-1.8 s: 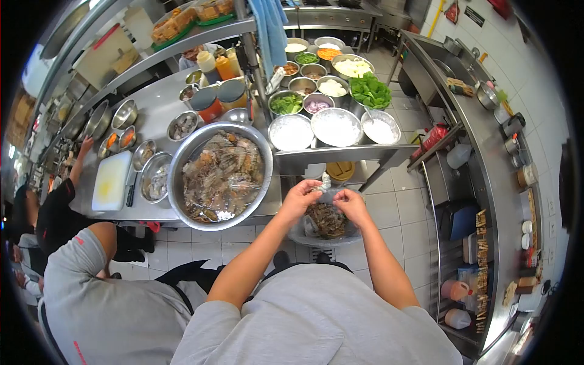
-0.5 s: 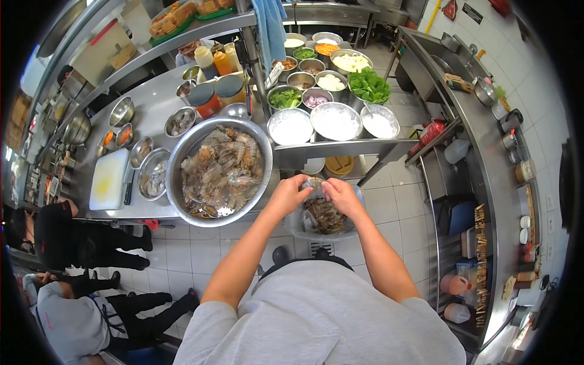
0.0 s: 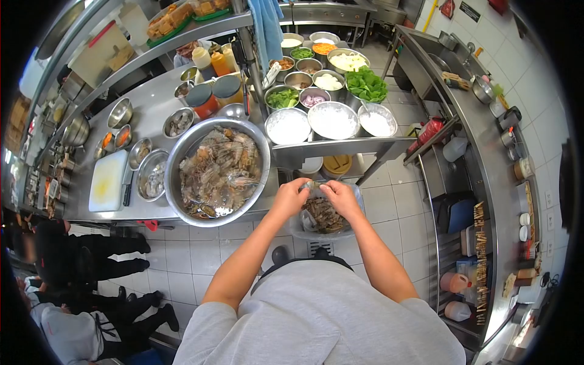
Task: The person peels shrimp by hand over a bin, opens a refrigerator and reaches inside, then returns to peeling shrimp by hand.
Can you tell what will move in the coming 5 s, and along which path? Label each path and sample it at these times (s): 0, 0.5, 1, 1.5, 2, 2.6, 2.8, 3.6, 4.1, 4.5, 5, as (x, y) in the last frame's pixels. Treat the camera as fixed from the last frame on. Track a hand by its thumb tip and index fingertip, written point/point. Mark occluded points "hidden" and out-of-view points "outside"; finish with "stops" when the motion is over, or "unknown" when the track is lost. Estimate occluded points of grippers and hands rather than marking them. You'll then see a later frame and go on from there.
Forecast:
raw grey shrimp: (315, 184) (312, 190) (318, 189) (306, 189) (289, 182) (162, 191) (138, 182) hidden hidden hidden hidden
left hand: (309, 189)/(309, 181) (313, 190)/(312, 193) (315, 195)/(317, 192) (304, 190)/(305, 186) (286, 184)/(288, 177) (159, 194)/(158, 189) (137, 180)/(133, 174) (184, 202)/(171, 193) (170, 285)/(168, 285) (146, 311)/(147, 312) (118, 298)/(119, 299)
right hand: (322, 188)/(325, 189) (318, 194)/(316, 185) (326, 187)/(325, 185) (340, 186)/(341, 184) (341, 193)/(337, 186) (325, 220)/(324, 217) (326, 222)/(325, 219) (238, 197)/(235, 186) (165, 240)/(156, 232) (147, 257)/(141, 252) (128, 248)/(127, 244)

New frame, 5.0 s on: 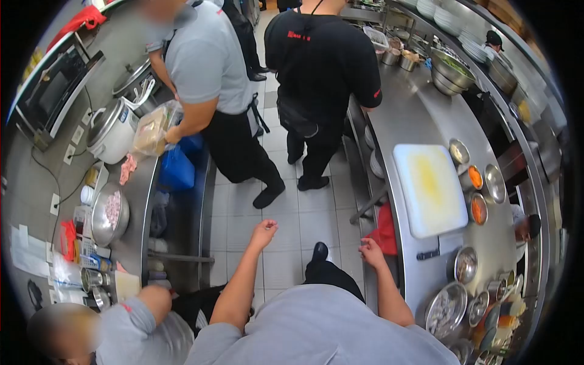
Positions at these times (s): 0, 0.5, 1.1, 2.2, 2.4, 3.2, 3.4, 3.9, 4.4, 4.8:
left hand: (277, 226)/(276, 224) (287, 149)/(282, 151) (293, 93)/(293, 92) (267, 44)/(265, 45) (275, 32)/(275, 34) (261, 8)/(259, 8) outside outside outside outside
right hand: (360, 248)/(362, 239) (345, 145)/(345, 141) (339, 103)/(343, 103) (316, 53)/(317, 55) (314, 48)/(315, 51) (302, 18)/(304, 19) (307, 17)/(308, 19) (304, 16)/(304, 16) (281, 9)/(281, 10) (278, 13)/(278, 14)

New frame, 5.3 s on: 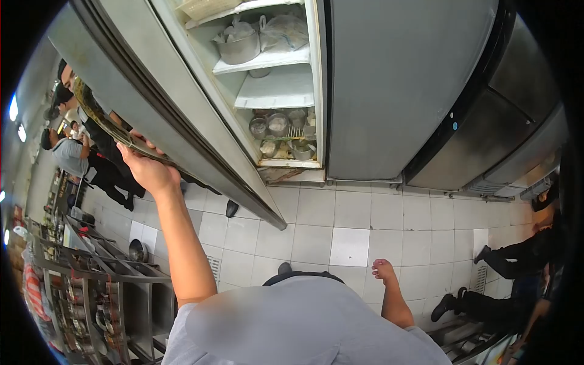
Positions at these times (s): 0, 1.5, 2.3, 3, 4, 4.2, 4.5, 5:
grey refrigerator door with brass-coloured handle: (160, 119) (173, 136) (185, 151) (177, 140) (222, 63) stops
left hand: (118, 145)/(138, 132) (138, 188)/(129, 192) (163, 205)/(155, 216) (149, 197)/(142, 207) (284, 110)/(280, 102) (255, 161)/(252, 156) (231, 296)/(232, 299) (215, 311)/(219, 312)
right hand: (374, 263)/(375, 262) (299, 144)/(301, 143) (281, 127)/(277, 124) (316, 167)/(316, 161) (308, 170)/(305, 167) (315, 146)/(315, 142) (310, 136)/(313, 132) (213, 209)/(215, 208)

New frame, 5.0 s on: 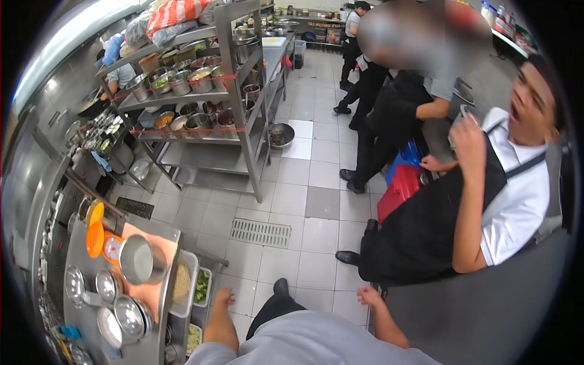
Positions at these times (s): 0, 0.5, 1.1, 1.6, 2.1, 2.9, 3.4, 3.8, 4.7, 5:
raw grey shrimp: hidden hidden hidden hidden hidden hidden hidden (282, 26) (292, 15) (294, 16)
left hand: (231, 288)/(231, 289) (269, 193)/(268, 197) (285, 123)/(284, 127) (302, 84)/(301, 87) (302, 69)/(300, 73) (305, 37)/(305, 38) (294, 19)/(293, 20) (280, 24)/(278, 25) (290, 14)/(289, 14) (295, 16)/(293, 16)
right hand: (358, 292)/(358, 291) (355, 206)/(355, 208) (343, 113)/(344, 115) (348, 99)/(351, 102) (351, 77)/(352, 79) (337, 55)/(338, 56) (329, 42)/(329, 43) (316, 30)/(316, 32) (293, 15)/(291, 14) (295, 17)/(294, 17)

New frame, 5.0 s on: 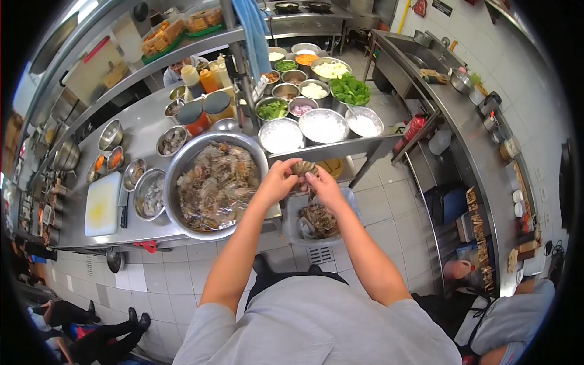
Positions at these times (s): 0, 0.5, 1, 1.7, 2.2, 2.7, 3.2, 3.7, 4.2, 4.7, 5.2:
raw grey shrimp: (304, 169) (341, 184) (337, 189) (339, 191) (340, 188) (340, 191) (344, 196) (338, 192) (339, 190) (333, 201) (339, 205)
left hand: (297, 176)/(303, 162) (330, 188)/(339, 173) (334, 196)/(334, 179) (345, 200)/(347, 188) (344, 198)/(344, 189) (346, 200)/(347, 194) (347, 206)/(351, 191) (335, 197)/(334, 176) (339, 193)/(339, 186) (332, 197)/(335, 200) (335, 195)/(340, 200)
right hand: (307, 175)/(303, 172) (341, 185)/(340, 190) (334, 192)/(336, 191) (346, 187)/(344, 188) (345, 189)/(343, 181) (347, 189)/(345, 183) (345, 183)/(342, 186) (355, 184)/(352, 178) (346, 194)/(339, 180) (336, 203)/(336, 197) (340, 194)/(339, 193)

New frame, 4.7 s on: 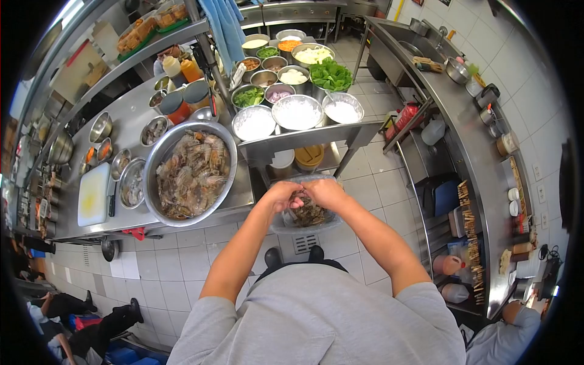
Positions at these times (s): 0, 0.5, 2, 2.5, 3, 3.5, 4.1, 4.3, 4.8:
raw grey shrimp: (302, 190) (309, 194) (302, 177) (296, 183) (298, 177) (297, 185) (301, 185) (297, 187) (281, 186)
left hand: (301, 186)/(305, 190) (304, 184)/(309, 190) (300, 174)/(305, 172) (287, 170)/(291, 168) (286, 166)/(291, 164) (282, 170)/(288, 167) (301, 188)/(301, 178) (298, 195)/(297, 193) (279, 180)/(278, 177)
right hand: (305, 192)/(305, 186) (310, 183)/(309, 182) (306, 175)/(306, 173) (304, 185)/(305, 184) (304, 192)/(307, 189) (316, 184)/(316, 179) (309, 185)/(307, 181) (305, 193)/(308, 191) (307, 172)/(305, 173)

